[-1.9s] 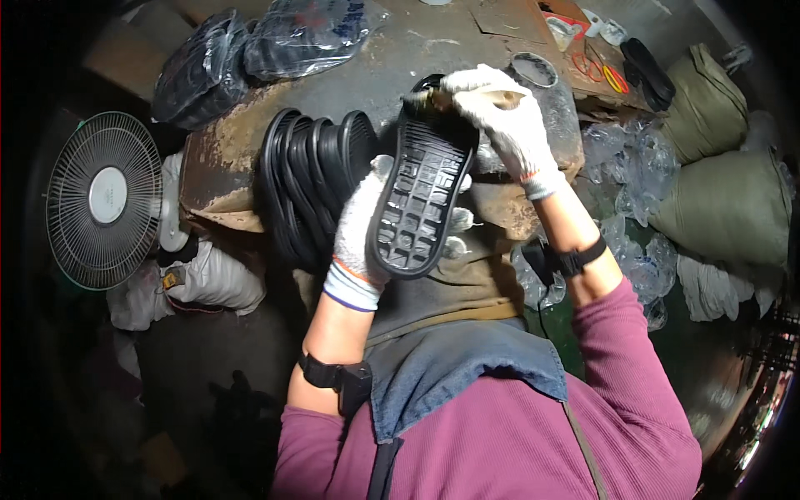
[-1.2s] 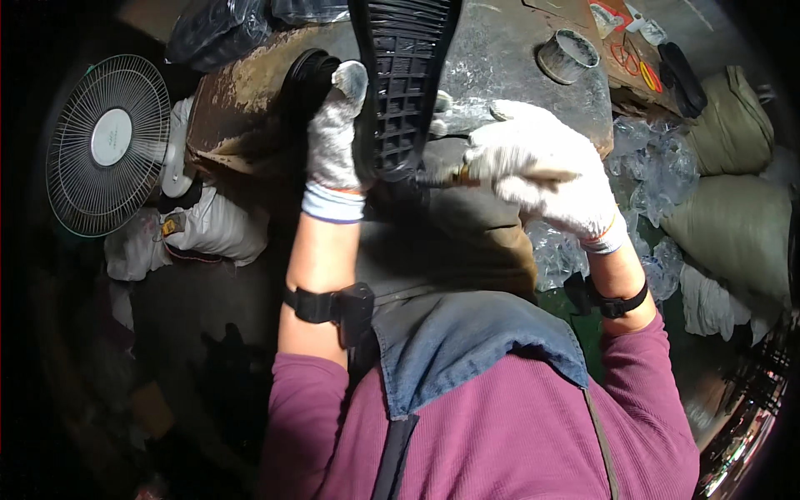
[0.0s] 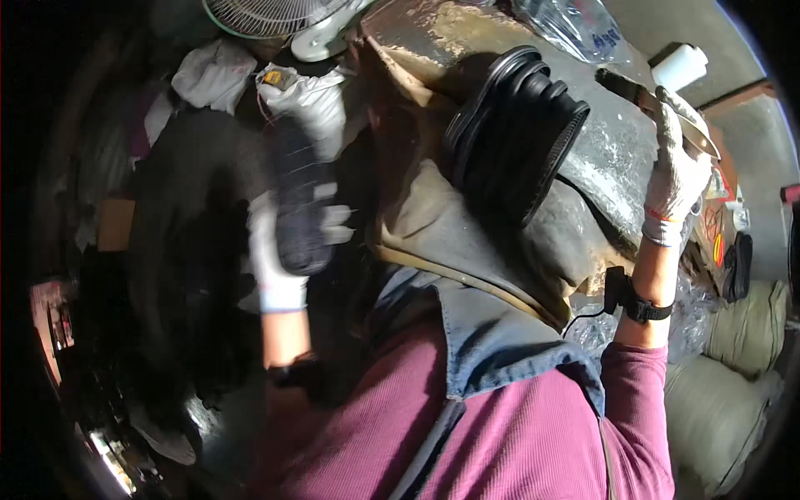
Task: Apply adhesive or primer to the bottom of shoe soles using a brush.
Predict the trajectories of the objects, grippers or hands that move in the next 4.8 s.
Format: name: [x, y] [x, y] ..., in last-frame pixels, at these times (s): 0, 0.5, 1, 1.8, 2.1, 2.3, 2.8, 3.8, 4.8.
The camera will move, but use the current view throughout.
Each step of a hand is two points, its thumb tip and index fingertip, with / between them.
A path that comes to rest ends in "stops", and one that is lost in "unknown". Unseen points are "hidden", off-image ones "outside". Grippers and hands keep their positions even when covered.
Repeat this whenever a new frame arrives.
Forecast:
wooden-handled brush: [652, 105] [658, 118] [709, 196] [681, 193] [682, 189] [681, 191] [696, 211] [641, 170] [665, 202]
black rubber shoe sole: [554, 162] [554, 162] [554, 162] [550, 186] [541, 191] [573, 234] [572, 182] [590, 198] [588, 187]
left hand: [270, 208]/[316, 193] [324, 112]/[325, 95] [562, 136]/[580, 113] [560, 160]/[571, 126] [573, 153]/[570, 130] [588, 223]/[600, 200] [555, 155]/[567, 151] [565, 152]/[605, 197] [556, 148]/[582, 189]
right hand: [669, 109]/[669, 94] [668, 134]/[671, 116] [710, 197]/[711, 191] [682, 194]/[682, 189] [679, 187]/[678, 185] [681, 192]/[680, 187] [705, 219]/[705, 212] [644, 176]/[644, 163] [665, 206]/[670, 196]

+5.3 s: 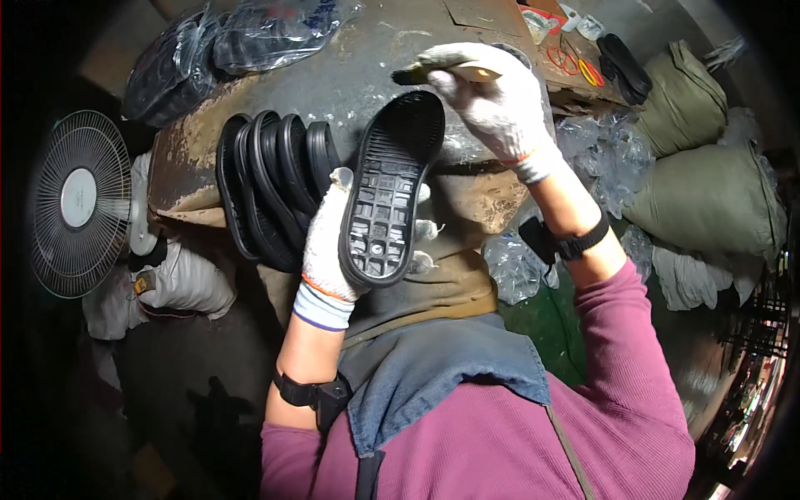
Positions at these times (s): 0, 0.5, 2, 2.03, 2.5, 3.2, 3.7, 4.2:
wooden-handled brush: [444, 74] [425, 138] [385, 159] [387, 144] [389, 79] [522, 49] [534, 67] [553, 87]
black rubber shoe sole: [390, 187] [380, 194] [330, 157] [328, 164] [192, 414] hidden hidden hidden
black rubber shoe sole: [321, 156] [321, 156] [321, 156] [321, 156] [321, 156] [321, 156] [321, 156] [335, 196]
left hand: [337, 175]/[411, 174] [334, 186]/[397, 178] [321, 197]/[323, 165] [322, 197]/[323, 166] [205, 443]/[208, 401] [369, 168]/[366, 164] [328, 176]/[330, 104] [318, 162]/[328, 132]
right hand: [434, 82]/[435, 69] [419, 144]/[414, 126] [375, 163]/[374, 150] [382, 149]/[383, 134] [402, 82]/[394, 67] [540, 52]/[525, 36] [546, 68]/[538, 56] [565, 90]/[559, 77]

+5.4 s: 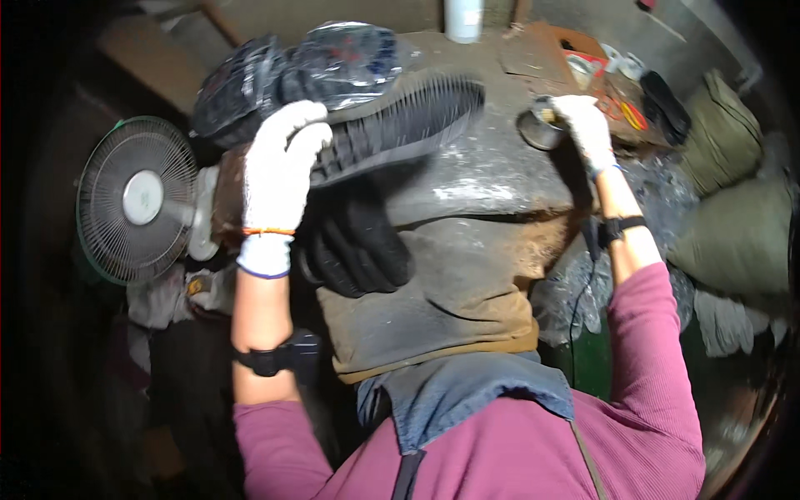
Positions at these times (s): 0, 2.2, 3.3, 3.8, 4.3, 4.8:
wooden-handled brush: [558, 115] [462, 202] [504, 147] [494, 136] [475, 132] [411, 259]
black rubber shoe sole: [381, 131] [429, 222] [440, 225] [426, 226] [419, 229] [385, 200]
left hand: [326, 138]/[323, 117] [384, 212]/[441, 212] [392, 227]/[431, 219] [381, 215]/[448, 218] [380, 213]/[446, 217] [359, 207]/[406, 189]
right hand: [563, 114]/[559, 106] [467, 203]/[461, 192] [491, 149]/[489, 138] [490, 137]/[491, 123] [471, 139]/[467, 122] [421, 275]/[407, 256]

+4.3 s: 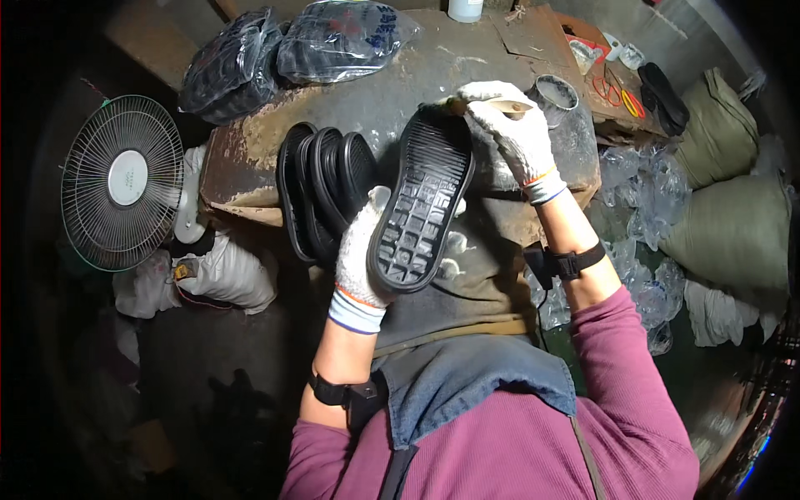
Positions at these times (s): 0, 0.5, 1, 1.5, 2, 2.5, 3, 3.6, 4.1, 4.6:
wooden-handled brush: [475, 107] [413, 234] [405, 230] [414, 125] [391, 125] [386, 133] [560, 98] [547, 90] [569, 96] [517, 114]
black rubber shoe sole: [424, 200] [394, 165] [360, 146] [361, 240] [245, 463] hidden hidden hidden hidden hidden
black rubber shoe sole: [359, 172] [359, 172] [359, 172] [359, 172] [359, 172] [359, 172] [369, 213] [431, 228] [398, 149] [437, 184]
left hand: [377, 189]/[445, 192] [353, 184]/[403, 164] [320, 187]/[343, 164] [337, 259]/[364, 240] [263, 488]/[254, 448] [272, 265]/[277, 256] [350, 148]/[337, 141] [406, 256]/[384, 222] [358, 182]/[392, 152] [398, 180]/[449, 170]
right hand: [471, 114]/[467, 97] [423, 250]/[409, 231] [401, 237]/[393, 212] [410, 134]/[408, 116] [403, 121]/[380, 115] [421, 135]/[420, 120] [559, 98]/[555, 86] [553, 89]/[547, 78] [580, 93]/[579, 89] [522, 117]/[520, 109]

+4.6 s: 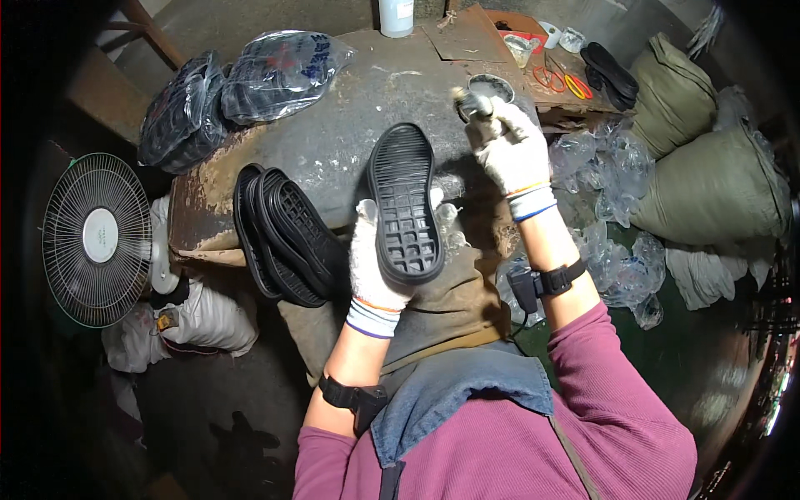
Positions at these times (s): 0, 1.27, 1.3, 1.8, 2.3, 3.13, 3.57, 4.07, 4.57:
wooden-handled brush: [482, 114] [440, 209] [449, 198] [464, 147] [441, 137] [386, 228] [410, 251] [397, 203] [430, 146]
black rubber shoe sole: [405, 204] [386, 198] [389, 198] [399, 229] [388, 230] [376, 221] [311, 218] [342, 210] [263, 382]
left hand: [362, 204]/[417, 185] [358, 224]/[365, 200] [363, 226]/[369, 198] [350, 233]/[401, 228] [345, 225]/[406, 211] [340, 236]/[383, 210] [268, 217]/[341, 191] [352, 229]/[343, 202] [266, 386]/[280, 358]
right hand: [489, 115]/[486, 108] [442, 210]/[437, 194] [448, 197]/[444, 183] [455, 149]/[452, 142] [435, 138]/[435, 128] [392, 242]/[383, 227] [409, 261]/[401, 247] [387, 210]/[392, 196] [444, 145]/[433, 133]

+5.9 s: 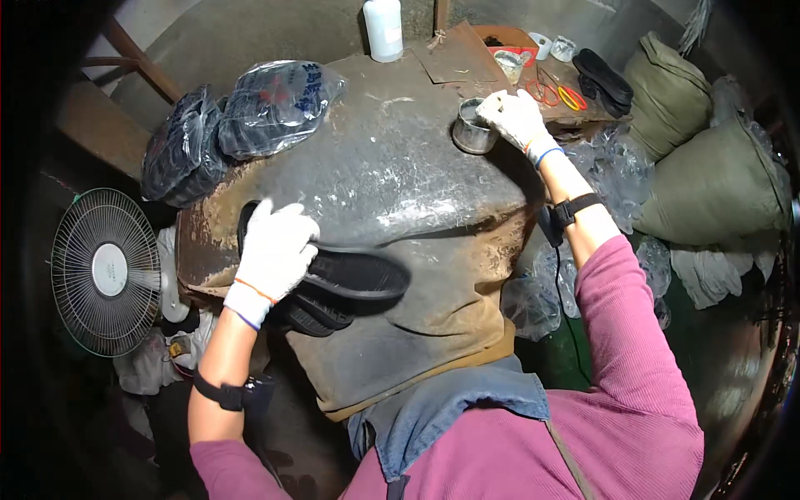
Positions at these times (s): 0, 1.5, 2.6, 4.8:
wooden-handled brush: [490, 115] [394, 203] [423, 157] [367, 280]
black rubber shoe sole: [335, 271] [371, 230] [383, 256] [339, 220]
left hand: [308, 254]/[310, 242] [328, 237]/[384, 223] [344, 265]/[376, 249] [332, 252]/[328, 221]
right hand: [487, 115]/[485, 112] [400, 196]/[390, 193] [411, 165]/[408, 156] [364, 287]/[360, 271]

